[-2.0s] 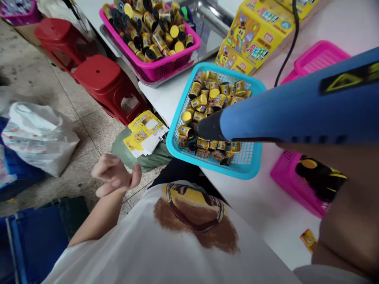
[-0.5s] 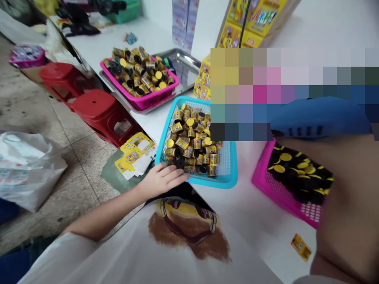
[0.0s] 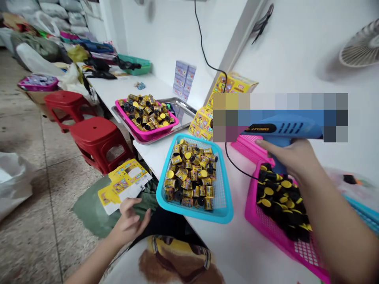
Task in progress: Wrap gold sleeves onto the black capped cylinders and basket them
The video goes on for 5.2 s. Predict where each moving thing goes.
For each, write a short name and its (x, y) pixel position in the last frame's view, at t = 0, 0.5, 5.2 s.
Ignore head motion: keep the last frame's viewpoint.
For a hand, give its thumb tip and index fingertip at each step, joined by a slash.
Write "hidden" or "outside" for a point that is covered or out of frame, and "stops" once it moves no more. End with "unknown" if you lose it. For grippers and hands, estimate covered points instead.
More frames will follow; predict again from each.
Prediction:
blue heat gun: (281, 126) (186, 105) hidden
left hand: (145, 207)/(141, 213) (153, 206)/(153, 198) unknown
right hand: (252, 144)/(264, 137) (197, 99)/(207, 104) unknown

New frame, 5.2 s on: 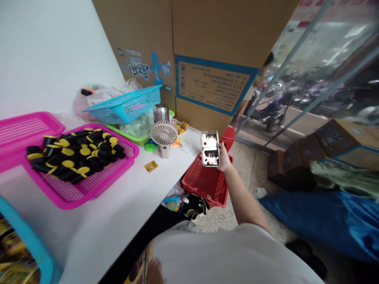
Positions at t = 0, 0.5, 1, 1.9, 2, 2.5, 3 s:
smartphone in a pale case: (210, 148) (200, 134) (194, 145) hidden hidden hidden hidden
shallow pink mesh basket: (24, 138) (24, 138) (24, 138) (24, 138) (24, 138) (24, 138) (5, 151)
right hand: (219, 143)/(204, 147) (188, 139)/(193, 135) (187, 159)/(182, 157) outside unknown

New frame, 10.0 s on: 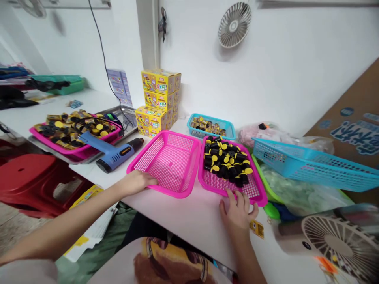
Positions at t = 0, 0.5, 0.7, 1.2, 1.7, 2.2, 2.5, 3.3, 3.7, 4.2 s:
shallow pink mesh basket: (167, 162) (173, 151) (173, 147) stops
small stack of flat gold sleeves: (256, 228) (256, 228) (256, 228) (253, 224) (251, 222) (195, 191) (193, 190) hidden hidden hidden
gold printed sleeve: hidden hidden hidden hidden hidden hidden hidden (192, 196) (199, 193) (198, 192)
black cylinder with yellow cap: hidden hidden hidden hidden hidden hidden hidden (227, 173) (214, 188) (211, 193)
left hand: (149, 184)/(153, 189) (160, 170)/(165, 169) (161, 176)/(166, 173) (179, 211)/(184, 210) (190, 200)/(195, 195) (188, 195)/(193, 194) (187, 201)/(198, 197) (191, 196)/(199, 195) (202, 195)/(204, 190) (199, 195)/(203, 170)
right hand: (225, 198)/(227, 190) (223, 199)/(225, 189) (227, 203)/(230, 193) (246, 228)/(259, 222) (242, 225)/(248, 216) (182, 203)/(189, 191) (213, 182)/(210, 180) (221, 173)/(226, 167) (213, 194)/(217, 184) (213, 195)/(213, 189)

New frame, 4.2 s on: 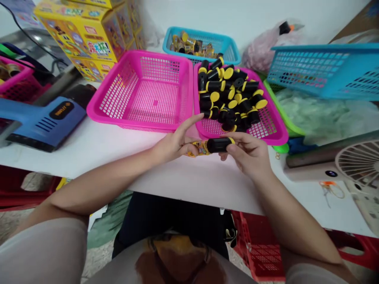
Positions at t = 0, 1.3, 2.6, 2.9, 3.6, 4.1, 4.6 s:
gold printed sleeve: (198, 148) (207, 160) (197, 156) (183, 106) (177, 115) (173, 120) (173, 120)
black cylinder with yellow cap: (220, 145) (210, 156) (201, 153) (185, 106) (178, 115) (173, 120) (173, 120)
black cylinder with yellow cap: hidden hidden hidden (238, 111) (259, 110) (266, 119) (251, 127)
left hand: (200, 151)/(201, 115) (211, 165)/(206, 124) (210, 164)/(206, 139) (192, 118)/(189, 110) (180, 117)/(177, 117) (182, 156)/(195, 157) (205, 158)/(211, 149)
right hand: (225, 148)/(221, 139) (210, 177)/(210, 153) (198, 162)/(195, 157) (225, 119)/(226, 113) (262, 104)/(260, 100) (262, 121)/(272, 118) (251, 131)/(264, 133)

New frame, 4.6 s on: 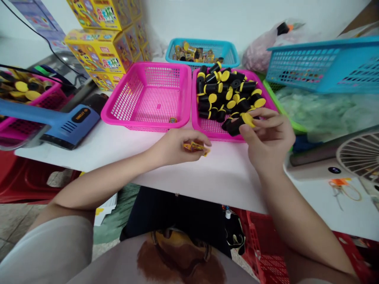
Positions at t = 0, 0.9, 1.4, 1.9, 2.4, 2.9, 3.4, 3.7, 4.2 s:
gold printed sleeve: (196, 148) (200, 144) (202, 144) (193, 146) (194, 151) (197, 154) (198, 157) (195, 158) (192, 164)
black cylinder with yellow cap: (240, 124) (217, 139) (217, 137) (207, 144) (204, 150) (199, 150) (197, 152) (194, 154) (191, 162)
left hand: (200, 154)/(206, 146) (198, 148)/(208, 131) (201, 147)/(209, 138) (207, 157)/(209, 120) (204, 164)/(217, 135) (206, 163)/(202, 113) (208, 164)/(210, 125) (208, 165)/(199, 126) (204, 182)/(210, 144)
right hand: (239, 127)/(253, 129) (223, 136)/(234, 142) (222, 138)/(235, 144) (205, 155)/(215, 153) (205, 156)/(203, 143) (204, 160)/(195, 142) (196, 163)/(190, 149) (194, 166)/(187, 160) (200, 175)/(190, 176)

